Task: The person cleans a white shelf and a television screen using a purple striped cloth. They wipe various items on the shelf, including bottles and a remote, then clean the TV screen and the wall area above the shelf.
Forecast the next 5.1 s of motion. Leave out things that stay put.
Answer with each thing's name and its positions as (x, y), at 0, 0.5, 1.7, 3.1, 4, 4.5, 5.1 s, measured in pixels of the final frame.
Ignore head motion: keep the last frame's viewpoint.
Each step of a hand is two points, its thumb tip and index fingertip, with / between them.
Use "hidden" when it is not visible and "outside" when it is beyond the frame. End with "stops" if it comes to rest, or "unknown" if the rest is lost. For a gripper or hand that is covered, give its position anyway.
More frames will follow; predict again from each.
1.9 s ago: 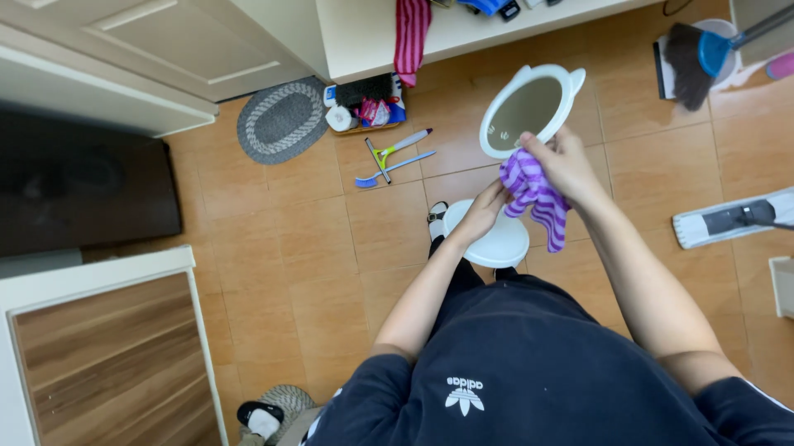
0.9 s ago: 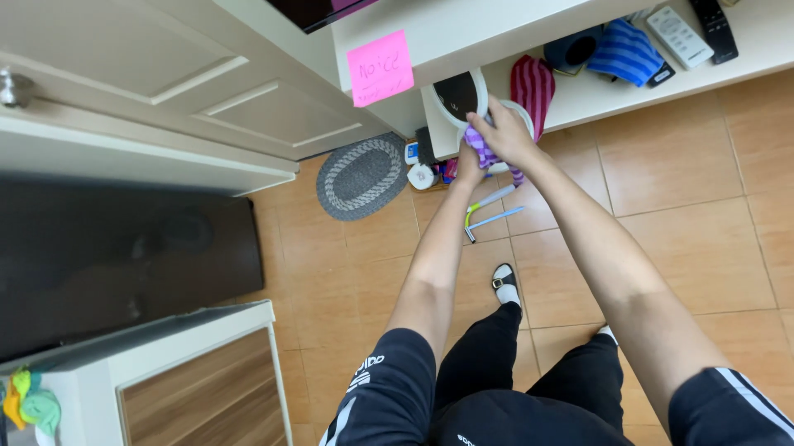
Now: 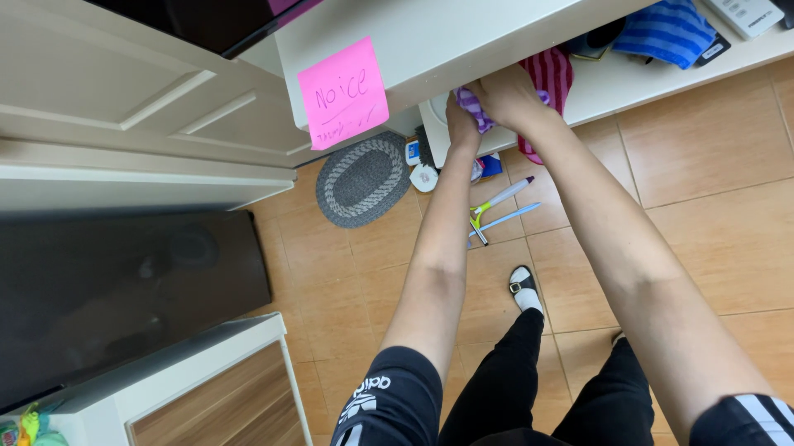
white stand mirror with ears: (439, 109) (442, 99) (440, 95) (475, 87) (482, 87) (487, 83) (490, 89)
purple striped cloth: (474, 107) (569, 176) (559, 112) (623, 92) stops
blue striped cloth: (665, 31) (665, 31) hidden (501, 115) (507, 102) (476, 117) (463, 110)
left hand: (465, 85)/(472, 83) (461, 76)/(460, 79) (579, 126)/(522, 98) (480, 134)/(472, 106) (476, 122)/(473, 93) (457, 132)/(442, 99) (462, 131)/(446, 104)
right hand: (468, 78)/(472, 73) (602, 133)/(602, 121) (701, 62)/(706, 70) (500, 123)/(513, 86) (497, 132)/(510, 107) (487, 135)/(477, 111) (476, 134)/(471, 109)

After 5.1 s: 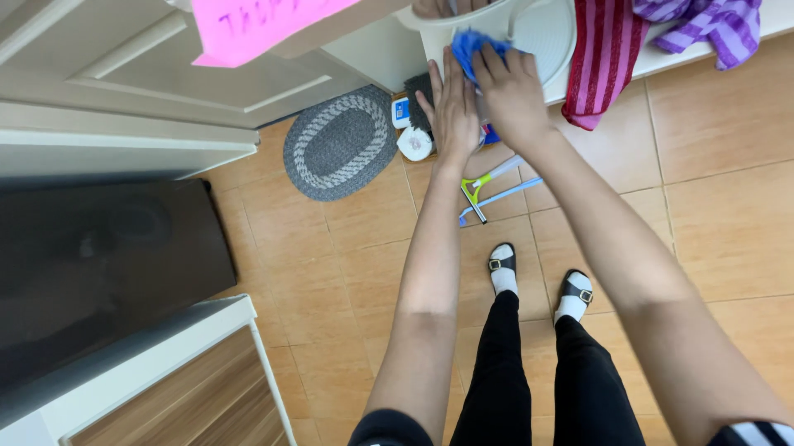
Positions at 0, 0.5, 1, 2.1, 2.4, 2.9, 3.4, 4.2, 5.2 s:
purple striped cloth: (705, 22) (705, 22) (705, 22) (705, 22) (705, 22) (705, 22) (705, 22) (790, 36) hidden
blue striped cloth: (474, 52) (511, 67) (503, 70) (545, 20) (543, 17) (559, 9) stops
red and pink striped cloth: (604, 59) (604, 59) (604, 59) (604, 59) (604, 59) (604, 59) (604, 59) (617, 5) hidden
left hand: (470, 81)/(452, 45) (466, 78)/(453, 44) (468, 83)/(455, 48) (473, 76)/(458, 45) (472, 71)/(456, 40) (486, 84)/(453, 57) (567, 179)/(547, 149) (626, 119)/(599, 62) outside
right hand: (489, 84)/(484, 51) (524, 100)/(513, 61) (517, 83)/(507, 69) (537, 50)/(550, 16) (533, 60)/(528, 25) (592, 102)/(602, 72) (623, 69)/(668, 26) outside unknown

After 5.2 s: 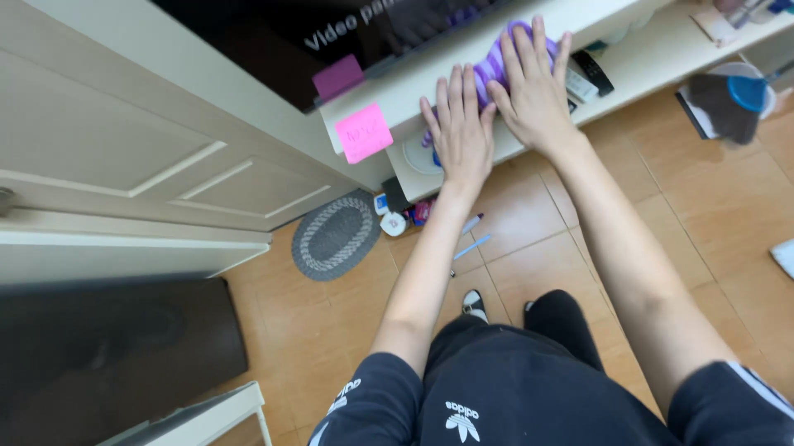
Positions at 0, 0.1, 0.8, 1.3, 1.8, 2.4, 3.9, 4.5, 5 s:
purple striped cloth: (502, 62) (495, 59) outside outside outside outside outside outside (491, 45)
left hand: (484, 106)/(465, 67) (486, 98)/(458, 64) (623, 6)/outside outside outside outside outside outside (498, 83)/(474, 23)
right hand: (503, 78)/(507, 40) (486, 75)/(494, 33) outside outside outside outside outside outside (516, 48)/(524, 3)

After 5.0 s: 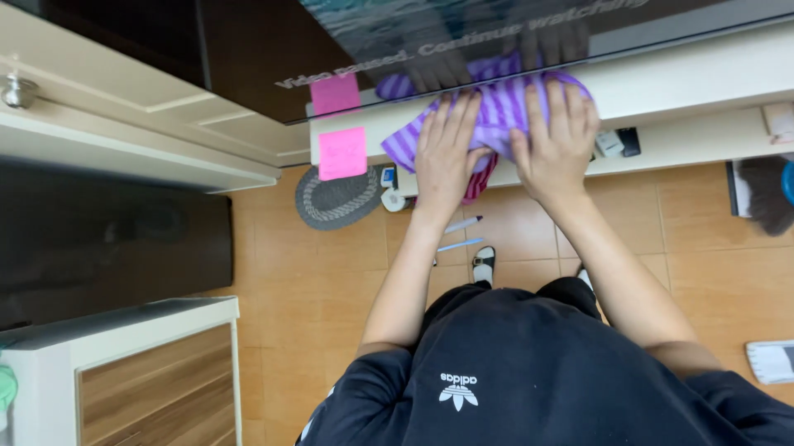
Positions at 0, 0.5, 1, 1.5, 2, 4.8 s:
purple striped cloth: (494, 114) (554, 99) (509, 107) outside outside hidden
left hand: (492, 149)/(479, 91) (521, 130)/(530, 82) (508, 133)/(512, 71) (750, 104)/outside outside unknown
right hand: (517, 124)/(538, 83) (586, 100)/(601, 72) (520, 126)/(538, 86) outside outside unknown

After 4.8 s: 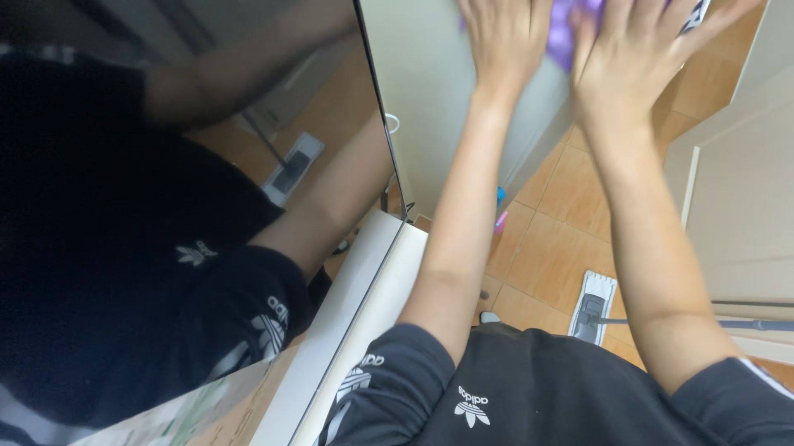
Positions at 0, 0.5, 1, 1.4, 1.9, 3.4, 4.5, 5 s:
purple striped cloth: hidden (576, 11) (520, 16) (482, 58) (579, 45) outside outside outside

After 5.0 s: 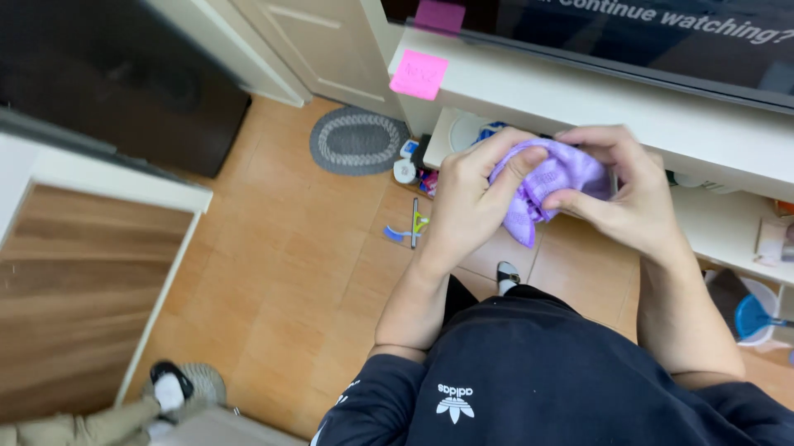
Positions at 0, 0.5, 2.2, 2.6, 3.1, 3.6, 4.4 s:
purple striped cloth: (546, 183) (453, 143) outside (501, 10) outside outside outside
left hand: (542, 156)/(538, 147) (431, 124)/(435, 88) outside (495, 25)/outside outside outside outside
right hand: (551, 201)/(576, 142) (475, 144)/(496, 128) unknown

